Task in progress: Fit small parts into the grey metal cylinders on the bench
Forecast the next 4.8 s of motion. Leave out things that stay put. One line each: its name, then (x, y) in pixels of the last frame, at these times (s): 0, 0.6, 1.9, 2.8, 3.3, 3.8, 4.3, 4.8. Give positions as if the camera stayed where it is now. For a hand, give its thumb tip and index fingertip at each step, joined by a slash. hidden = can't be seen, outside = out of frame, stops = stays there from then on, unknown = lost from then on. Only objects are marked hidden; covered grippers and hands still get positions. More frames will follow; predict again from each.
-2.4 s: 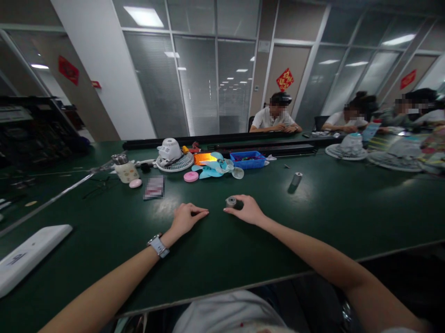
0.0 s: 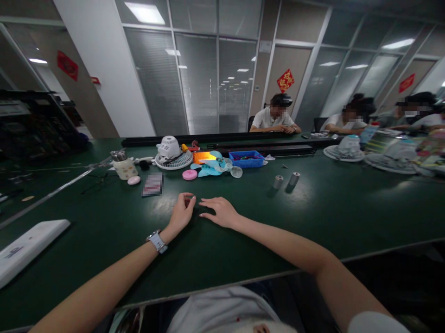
grey metal cylinder: (278, 182) (278, 182) (280, 180) (226, 198) (223, 201) (248, 188) (272, 182) (270, 183)
small dark metal part: hidden hidden hidden hidden (220, 192) (209, 205) (209, 207) (202, 208)
left hand: (195, 198)/(192, 196) (196, 199)/(193, 197) (198, 199)/(195, 197) (224, 196)/(227, 194) (218, 192)/(218, 193) (209, 203)/(208, 198) (191, 193)/(190, 195) (194, 194)/(193, 195)
right hand: (202, 217)/(200, 205) (233, 196)/(231, 194) (274, 180)/(280, 173) (220, 204)/(219, 196) (217, 210)/(218, 201) (242, 192)/(243, 187) (266, 182)/(274, 175) (206, 215)/(199, 212)

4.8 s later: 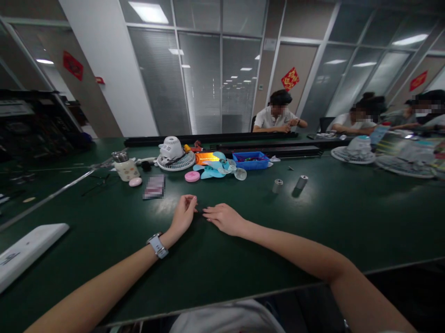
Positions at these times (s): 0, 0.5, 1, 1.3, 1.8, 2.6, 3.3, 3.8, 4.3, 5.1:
grey metal cylinder: (277, 186) (277, 186) (277, 186) (277, 186) (277, 186) (224, 216) (222, 215) (281, 183) (278, 187) (278, 187)
small dark metal part: (204, 212) (244, 193) (277, 177) (277, 176) hidden hidden (211, 205) (209, 214) hidden hidden
left hand: (196, 198)/(195, 199) (197, 199)/(196, 201) (199, 200)/(197, 201) (200, 200)/(198, 201) (201, 201)/(199, 202) (219, 213)/(223, 208) (210, 205)/(211, 206) (202, 203)/(202, 198) (198, 200)/(197, 199) (201, 202)/(199, 200)
right hand: (209, 220)/(201, 216) (265, 182)/(260, 171) (279, 177)/(277, 172) (278, 177)/(276, 174) (274, 180)/(276, 174) (216, 225)/(215, 213) (216, 226)/(215, 212) (273, 183)/(278, 181) (216, 224)/(206, 211) (282, 178)/(276, 167)

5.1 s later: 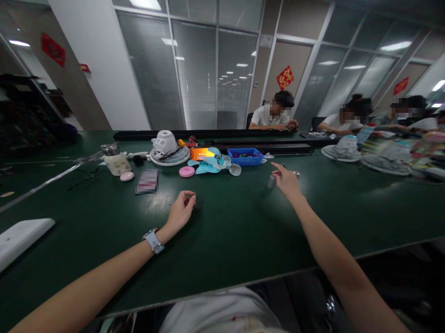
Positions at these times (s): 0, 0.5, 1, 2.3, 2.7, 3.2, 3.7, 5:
grey metal cylinder: (271, 181) (271, 181) (271, 181) (215, 206) (215, 208) (245, 184) hidden (272, 180)
small dark metal part: hidden hidden hidden (214, 197) (216, 201) (207, 206) (203, 206) (273, 170)
left hand: (196, 196)/(194, 195) (196, 197)/(194, 195) (197, 198)/(195, 195) (214, 199)/(215, 198) (216, 197)/(212, 197) (206, 205)/(204, 198) (198, 195)/(197, 193) (198, 196)/(197, 195)
right hand: (275, 174)/(270, 163) (278, 174)/(273, 166) (274, 175)/(271, 169) (209, 218)/(211, 207) (209, 218)/(210, 207) (239, 188)/(240, 182) (258, 180)/(271, 167) (278, 174)/(272, 169)

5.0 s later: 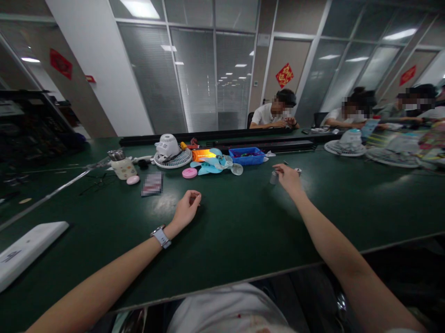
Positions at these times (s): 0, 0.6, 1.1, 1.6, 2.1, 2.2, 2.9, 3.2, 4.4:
grey metal cylinder: (274, 178) (274, 178) (274, 178) (260, 179) (221, 206) (221, 207) (274, 176) (271, 178) (271, 178)
small dark metal part: (274, 168) (273, 169) hidden hidden hidden hidden hidden (207, 205) hidden
left hand: (201, 196)/(200, 195) (201, 197)/(200, 195) (201, 197)/(200, 196) (205, 198)/(205, 194) (221, 203)/(224, 200) (220, 200)/(222, 199) (208, 206)/(209, 204) (202, 197)/(202, 194) (199, 196)/(198, 196)
right hand: (279, 172)/(273, 167) (277, 172)/(273, 167) (274, 172)/(275, 167) (254, 182)/(257, 179) (216, 215)/(217, 206) (216, 215)/(216, 206) (268, 177)/(273, 175) (261, 178)/(270, 167) (274, 171)/(270, 168)

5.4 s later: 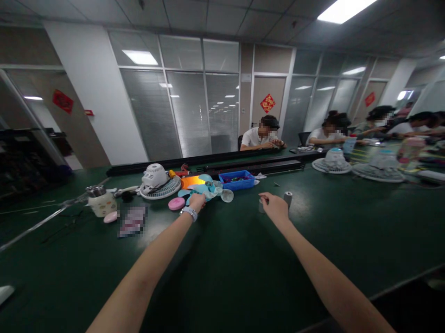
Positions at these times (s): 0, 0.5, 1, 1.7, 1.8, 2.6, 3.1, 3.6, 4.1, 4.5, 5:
grey metal cylinder: (261, 205) (261, 205) (261, 205) (263, 204) (264, 204) (233, 221) (203, 237) (241, 205) (259, 207) stops
small dark metal part: hidden hidden hidden hidden hidden hidden (197, 224) (191, 245) (191, 245) (193, 246) (262, 193)
light blue plastic toy with clear cup: (209, 191) (201, 189) (191, 186) stops
right hand: (264, 198)/(261, 196) (264, 198)/(261, 196) (265, 198)/(261, 196) (258, 208)/(263, 205) (258, 208)/(263, 205) (210, 239)/(212, 234) (199, 246)/(201, 233) (235, 211)/(238, 205) (231, 216)/(235, 199) (197, 250)/(187, 249) (265, 195)/(263, 191)

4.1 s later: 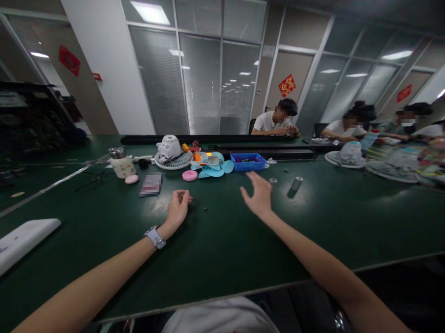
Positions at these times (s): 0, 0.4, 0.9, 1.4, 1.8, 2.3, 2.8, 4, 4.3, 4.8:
grey metal cylinder: (273, 183) (273, 183) (273, 183) (273, 183) (271, 185) (235, 191) (218, 207) (268, 185) stops
small dark metal part: (205, 209) (207, 210) (274, 173) (271, 176) hidden hidden hidden (205, 209) (211, 213) (270, 177)
left hand: (189, 190)/(186, 192) (191, 192)/(188, 193) (193, 193)/(190, 194) (193, 194)/(190, 194) (193, 194)/(191, 194) (205, 202)/(206, 195) (216, 201)/(218, 201) (193, 193)/(190, 192) stops
right hand: (244, 189)/(249, 175) (210, 213)/(202, 211) (276, 175)/(274, 172) (274, 177)/(272, 174) (269, 180)/(271, 177) (233, 196)/(235, 190) (212, 215)/(213, 206) (221, 206)/(216, 193) (212, 215)/(208, 212) (273, 176)/(272, 177)

